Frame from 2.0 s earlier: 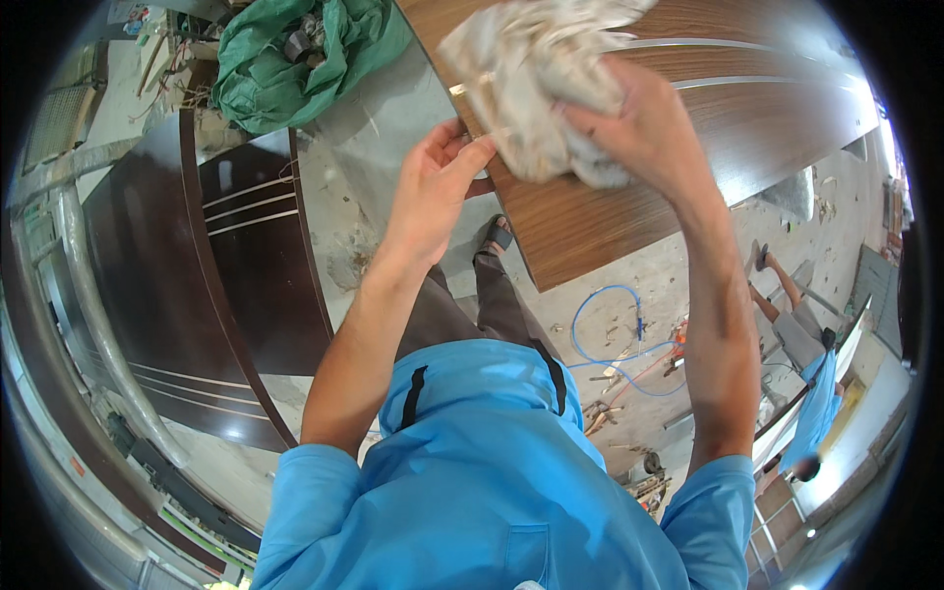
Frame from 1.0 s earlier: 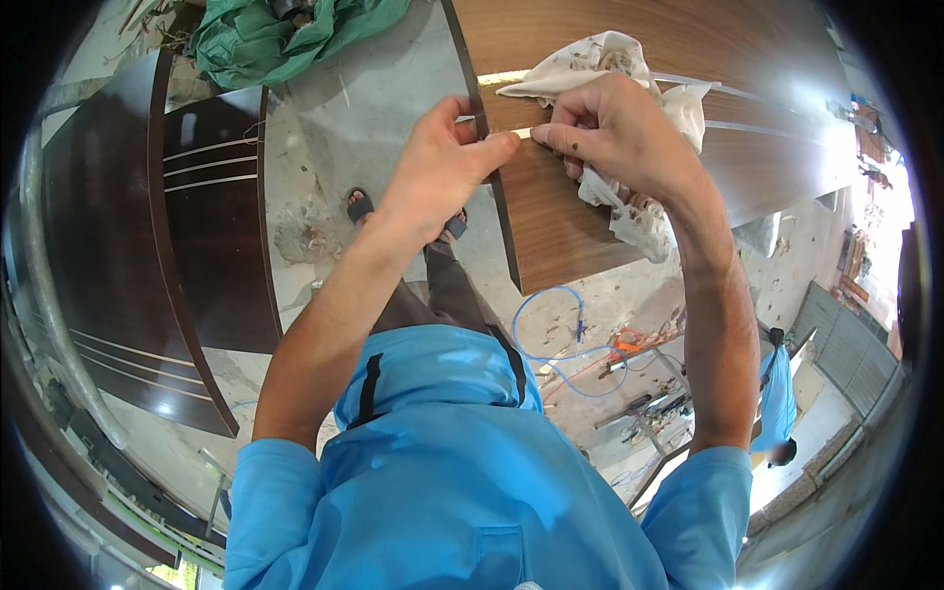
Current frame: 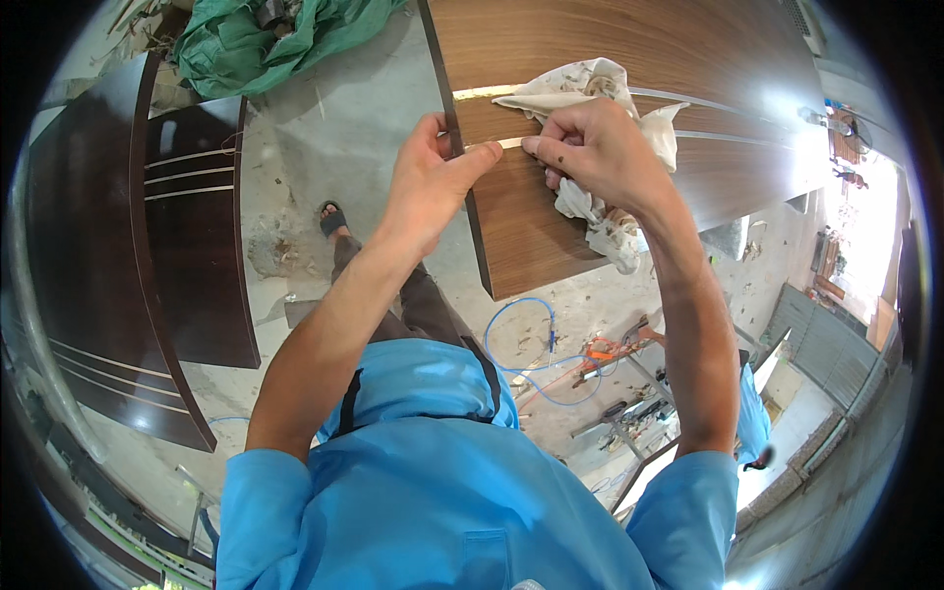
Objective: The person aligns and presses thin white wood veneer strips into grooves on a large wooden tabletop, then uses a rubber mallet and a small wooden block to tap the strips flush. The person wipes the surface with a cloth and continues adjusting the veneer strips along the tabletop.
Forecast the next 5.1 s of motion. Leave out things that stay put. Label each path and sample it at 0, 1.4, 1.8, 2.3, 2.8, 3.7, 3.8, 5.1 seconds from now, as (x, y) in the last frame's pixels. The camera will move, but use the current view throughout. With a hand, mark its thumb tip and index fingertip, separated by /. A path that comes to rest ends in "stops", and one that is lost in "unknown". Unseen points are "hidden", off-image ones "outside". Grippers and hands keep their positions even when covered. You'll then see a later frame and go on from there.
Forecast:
stained white cloth rag: (602, 103) (582, 123) (573, 189) (569, 201) (670, 183) (599, 179) (600, 179) (612, 166)
left hand: (497, 143)/(473, 123) (483, 151)/(478, 131) (500, 148)/(483, 132) (507, 153)/(483, 137) (493, 143)/(467, 129) (501, 162)/(467, 135) (497, 167)/(465, 140) (488, 97)/(449, 61)
right hand: (530, 145)/(551, 165) (524, 143)/(550, 129) (535, 151)/(561, 150) (531, 155)/(560, 167) (664, 171)/(676, 177) (584, 137)/(601, 149) (590, 139)/(605, 154) (610, 127)/(622, 156)

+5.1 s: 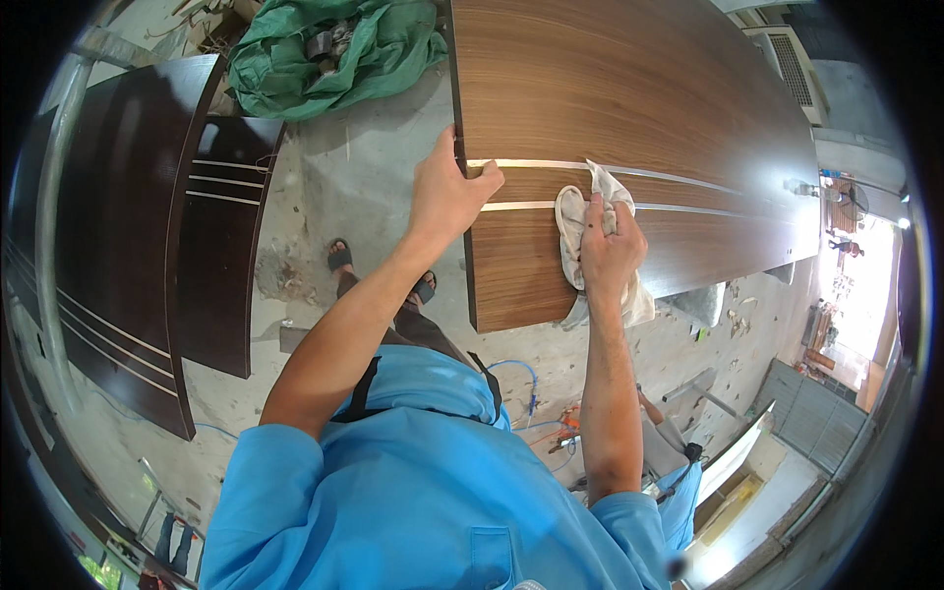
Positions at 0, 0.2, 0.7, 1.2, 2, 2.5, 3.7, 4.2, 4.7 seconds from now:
stained white cloth rag: (593, 233) (590, 234) (589, 232) (589, 231) (587, 232) (595, 233) (518, 81) (574, 119) (555, 117)
left hand: (496, 166)/(469, 131) (489, 170)/(468, 130) (493, 169)/(466, 128) (479, 167)/(448, 128) (467, 147)/(463, 129) (445, 143)/(457, 138) (380, 150)/(392, 149) (475, 37)/(476, 37) (446, 32)/(454, 37)
right hand: (594, 199)/(603, 225) (591, 199)/(602, 223) (590, 199)/(599, 218) (592, 199)/(599, 218) (593, 196)/(600, 220) (597, 195)/(603, 210) outside (583, 41)/(600, 28) (573, 42)/(593, 27)

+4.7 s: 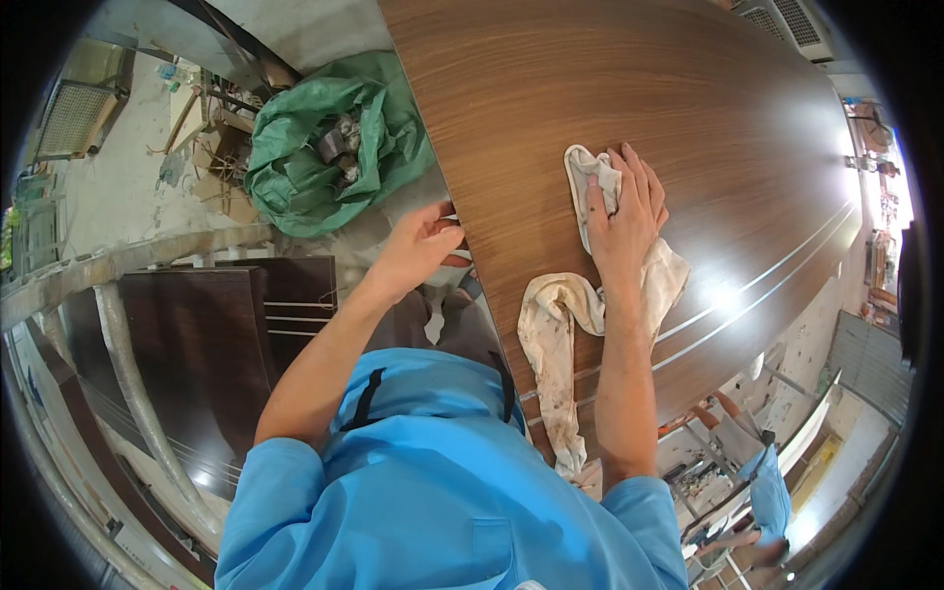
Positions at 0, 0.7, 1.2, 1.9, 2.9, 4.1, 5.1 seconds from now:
stained white cloth rag: (587, 295) (592, 293) (597, 279) (466, 52) (691, 45) (656, 16) (623, 256)
left hand: (464, 226)/(472, 208) (477, 239)/(484, 232) (435, 79)/(387, 78) (336, 83)/(338, 74) (457, 19)/outside (444, 14)/outside (568, 290)/(615, 236)
right hand: (596, 184)/(613, 155) (602, 191)/(618, 162) (601, 174)/(622, 147) (458, 11)/(455, 0) (687, 57)/(700, 53) (605, 9)/outside (585, 291)/(599, 275)

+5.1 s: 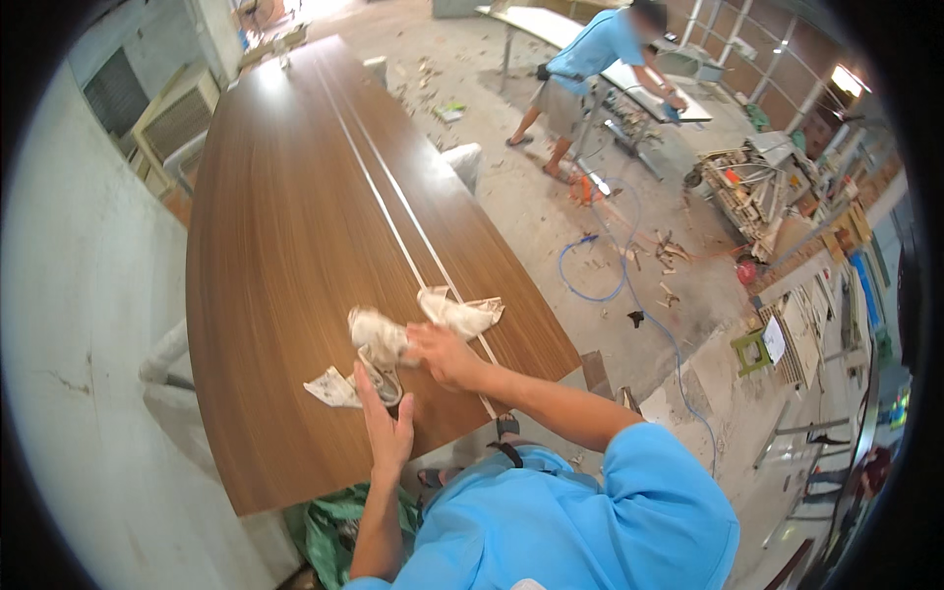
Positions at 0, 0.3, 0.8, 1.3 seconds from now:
stained white cloth rag: (391, 339) (484, 309) (486, 313) (362, 304)
left hand: (410, 397)/(367, 366) (482, 403)/(464, 367) (466, 386)/(440, 345) (345, 329)/(345, 306)
right hand: (425, 364)/(410, 356) (512, 309)/(505, 290) (491, 348)/(485, 330) (505, 319)/(500, 304)

